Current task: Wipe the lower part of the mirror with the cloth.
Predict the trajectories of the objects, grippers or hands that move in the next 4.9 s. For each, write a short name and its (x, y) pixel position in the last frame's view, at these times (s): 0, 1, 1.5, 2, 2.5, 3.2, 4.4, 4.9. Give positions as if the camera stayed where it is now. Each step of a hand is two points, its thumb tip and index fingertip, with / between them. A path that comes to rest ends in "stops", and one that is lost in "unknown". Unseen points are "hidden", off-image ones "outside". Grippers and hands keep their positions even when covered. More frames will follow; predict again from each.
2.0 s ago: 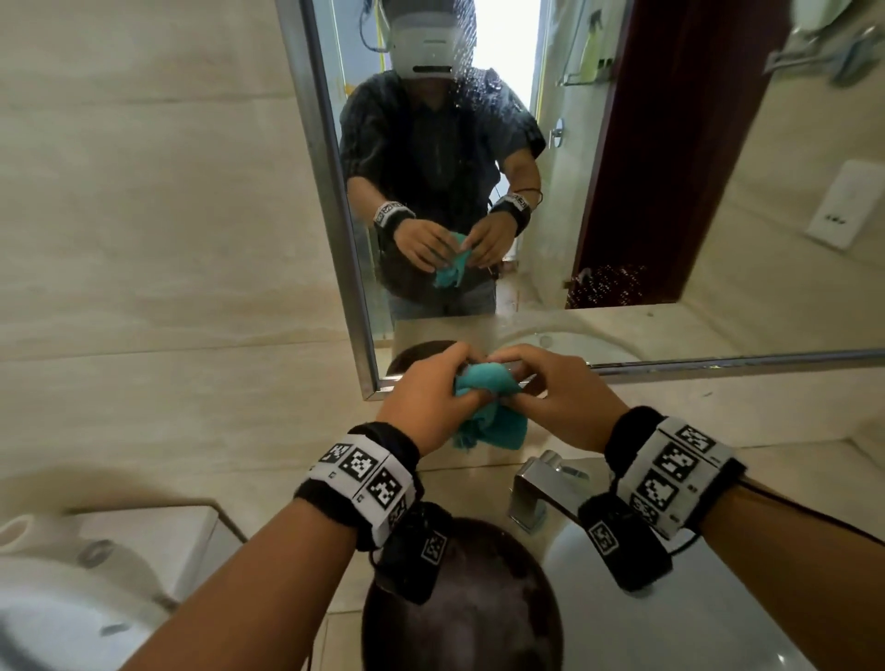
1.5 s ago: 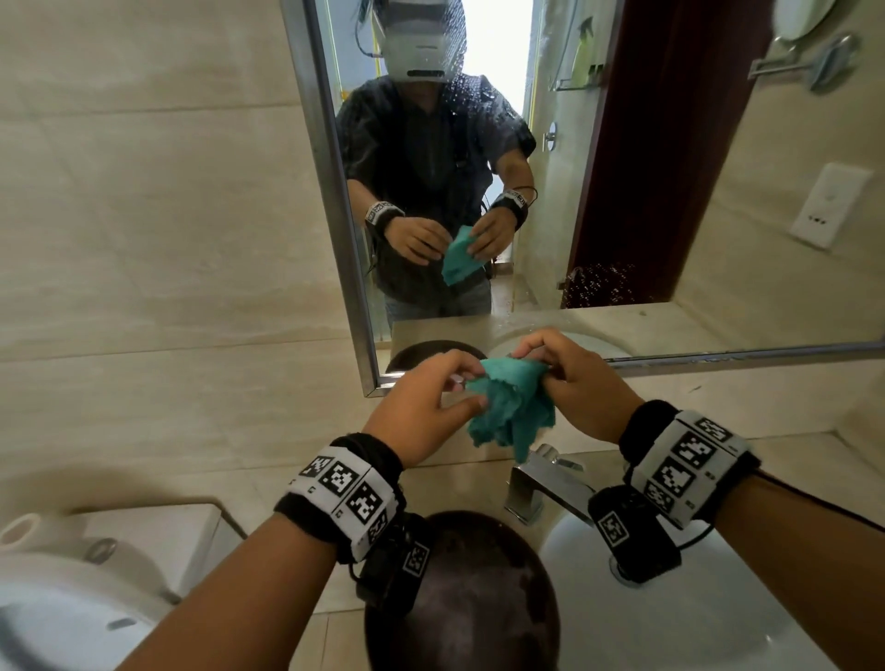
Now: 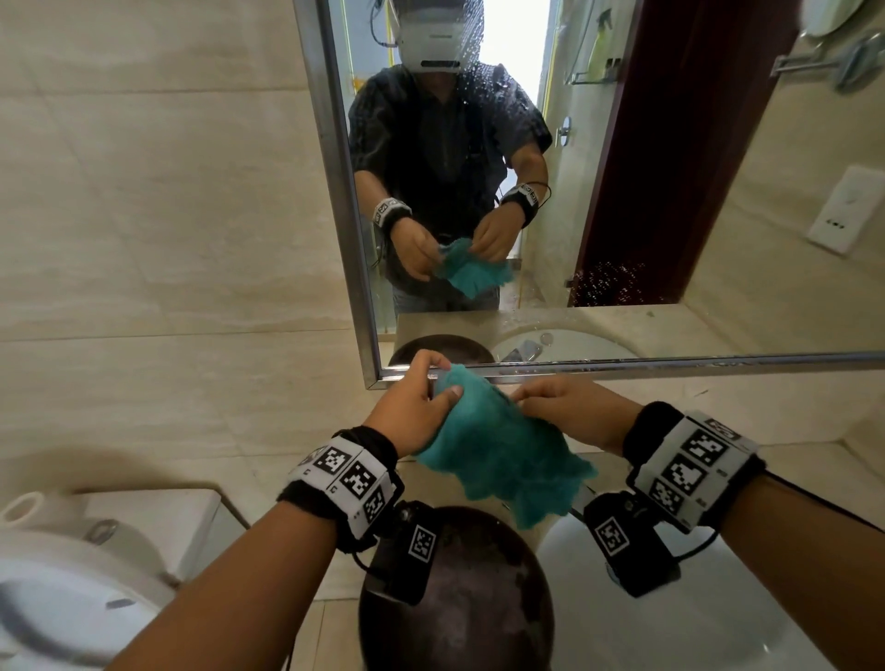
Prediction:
teal cleaning cloth: (503, 443) (502, 408) (497, 404) (507, 391) (532, 312) (504, 225) (512, 217) (513, 242)
left hand: (460, 381)/(455, 362) (463, 375)/(467, 358) (470, 406)/(474, 379) (509, 401)/(492, 358) (506, 333)/(491, 272) (465, 334)/(461, 253) (468, 340)/(462, 255) (460, 331)/(463, 258)
right hand: (510, 404)/(498, 413) (523, 377)/(519, 373) (521, 413)/(510, 384) (517, 393)/(500, 377) (529, 310)/(539, 283) (505, 236)/(496, 214) (507, 235)/(498, 211) (512, 265)/(500, 240)

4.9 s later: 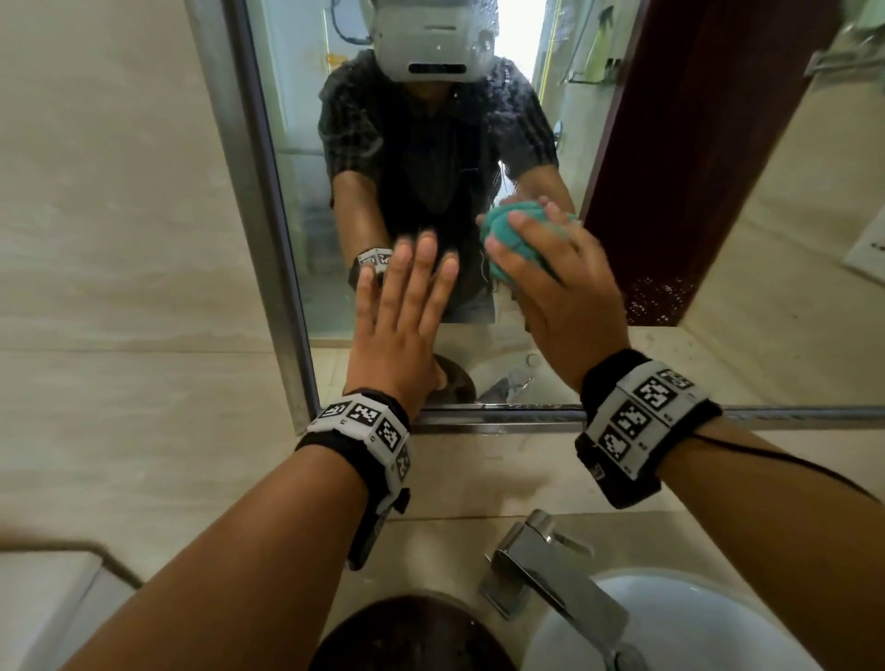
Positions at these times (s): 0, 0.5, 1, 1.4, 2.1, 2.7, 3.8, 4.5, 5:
teal cleaning cloth: (520, 238) (500, 342) (480, 379) (515, 405) (489, 328) (498, 366) (463, 360) (528, 389) (516, 403)
left hand: (433, 360)/(442, 257) (442, 374)/(439, 257) (441, 406)/(428, 311) (437, 395)/(428, 310) (435, 375)/(425, 310) (433, 379)/(425, 311) (437, 385)/(428, 314) (492, 392)/(490, 302) (505, 388)/(493, 303)
right hand: (515, 272)/(500, 233) (506, 372)/(478, 351) (485, 409)/(465, 374) (525, 435)/(498, 409) (484, 347)/(479, 313) (480, 403)/(476, 367) (463, 395)/(452, 362) (536, 416)/(523, 386) (532, 437)/(508, 408)

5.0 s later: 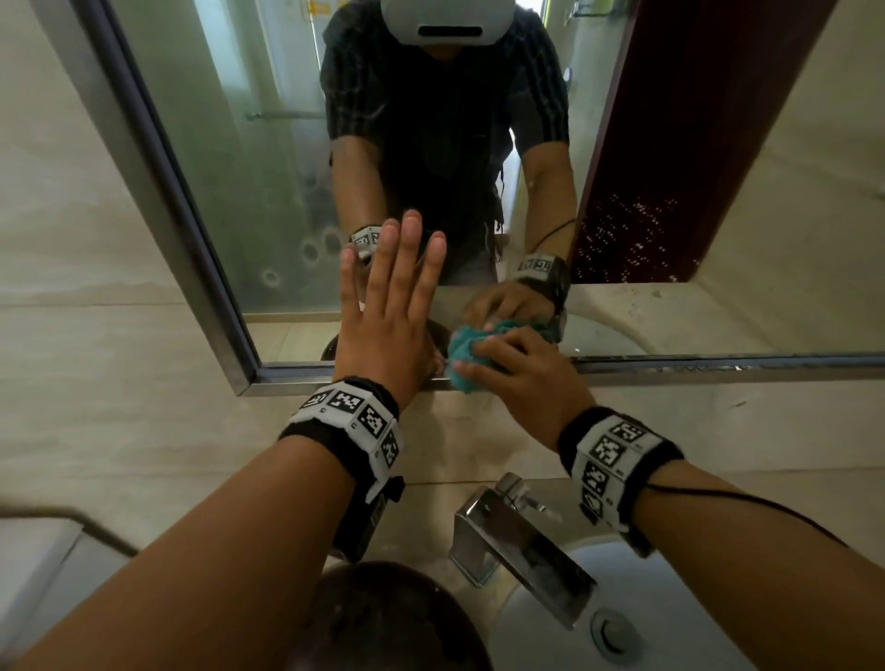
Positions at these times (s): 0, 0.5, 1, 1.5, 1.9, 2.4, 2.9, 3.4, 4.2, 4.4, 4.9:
teal cleaning cloth: (478, 357) (493, 342) (507, 295) (529, 180) (528, 285) (525, 307) (528, 351) (535, 306) (562, 275) (618, 168) (563, 258)
left hand: (460, 339)/(429, 236) (446, 331)/(427, 236) (441, 348)/(427, 240) (440, 352)/(426, 242) (435, 347)/(427, 241) (479, 361)/(487, 256) (490, 349)/(470, 240) (487, 355)/(470, 241) stops
right hand: (498, 394)/(467, 363) (505, 371)/(469, 346) (512, 335)/(484, 304) (526, 215)/(521, 159) (522, 312)/(525, 277) (537, 344)/(523, 302) (552, 393)/(525, 354) (548, 350)/(533, 304) (583, 305)/(554, 267) (611, 208)/(615, 155) (569, 302)/(560, 255)

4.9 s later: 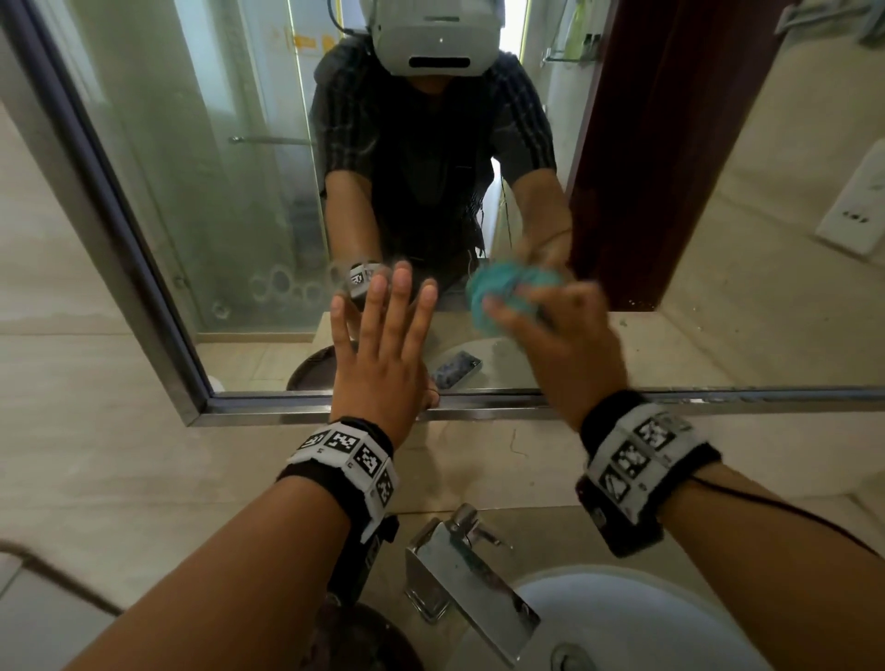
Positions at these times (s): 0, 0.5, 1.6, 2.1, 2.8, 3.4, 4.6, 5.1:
teal cleaning cloth: (509, 296) (530, 301) (489, 386) (500, 389) (564, 336) (576, 329) (571, 359) (568, 384)
left hand: (439, 390)/(418, 283) (455, 395)/(439, 289) (470, 372)/(464, 295) (456, 375)/(463, 299) (508, 355)/(506, 241) (515, 362)/(505, 241) (522, 362)/(505, 240) (524, 367)/(502, 244)
right hand: (517, 337)/(504, 294) (540, 333)/(523, 299) (512, 428)/(487, 395) (517, 434)/(493, 396) (566, 363)/(548, 348) (579, 357)/(556, 325) (578, 389)/(553, 362) (590, 433)/(557, 395)

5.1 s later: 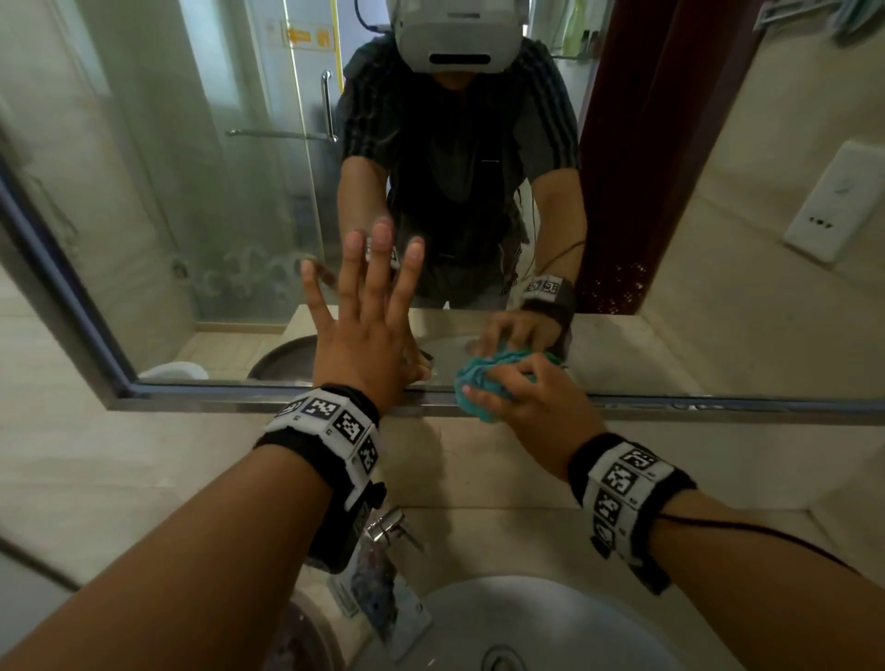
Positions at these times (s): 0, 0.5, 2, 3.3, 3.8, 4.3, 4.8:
teal cleaning cloth: (492, 385) (487, 364) (558, 230) (541, 282) (559, 276) (615, 242) (614, 250)
left hand: (441, 366)/(399, 239) (445, 370)/(400, 241) (474, 363)/(473, 232) (477, 368)/(471, 235) (482, 372)/(481, 237) (506, 366)/(526, 247) (505, 368)/(526, 248)
right hand: (513, 435)/(479, 395) (500, 405)/(478, 367) (564, 265)/(548, 221) (561, 299)/(542, 260) (565, 308)/(550, 268) (618, 266)/(606, 228) (613, 272)/(603, 235)

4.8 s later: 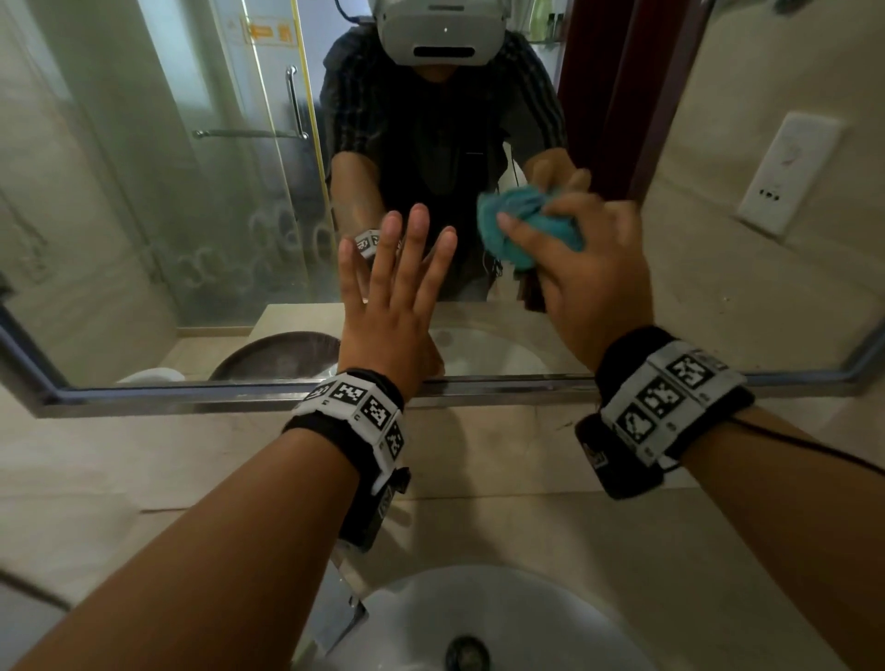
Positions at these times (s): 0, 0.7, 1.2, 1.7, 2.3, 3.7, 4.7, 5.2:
teal cleaning cloth: (526, 228) (478, 342) (492, 387) (549, 386) (528, 388) (551, 247) (558, 242) (584, 248)
left hand: (442, 355)/(440, 230) (455, 359)/(439, 239) (463, 358)/(441, 240) (453, 380)/(444, 242) (455, 380)/(444, 245) (489, 350)/(483, 210) (479, 349)/(474, 219) (521, 362)/(520, 235)
right hand: (526, 251)/(514, 213) (488, 369)/(469, 341) (499, 418)/(471, 386) (553, 411)/(528, 387) (518, 414)/(509, 384) (569, 291)/(547, 237) (580, 284)/(550, 232) (585, 284)/(569, 246)

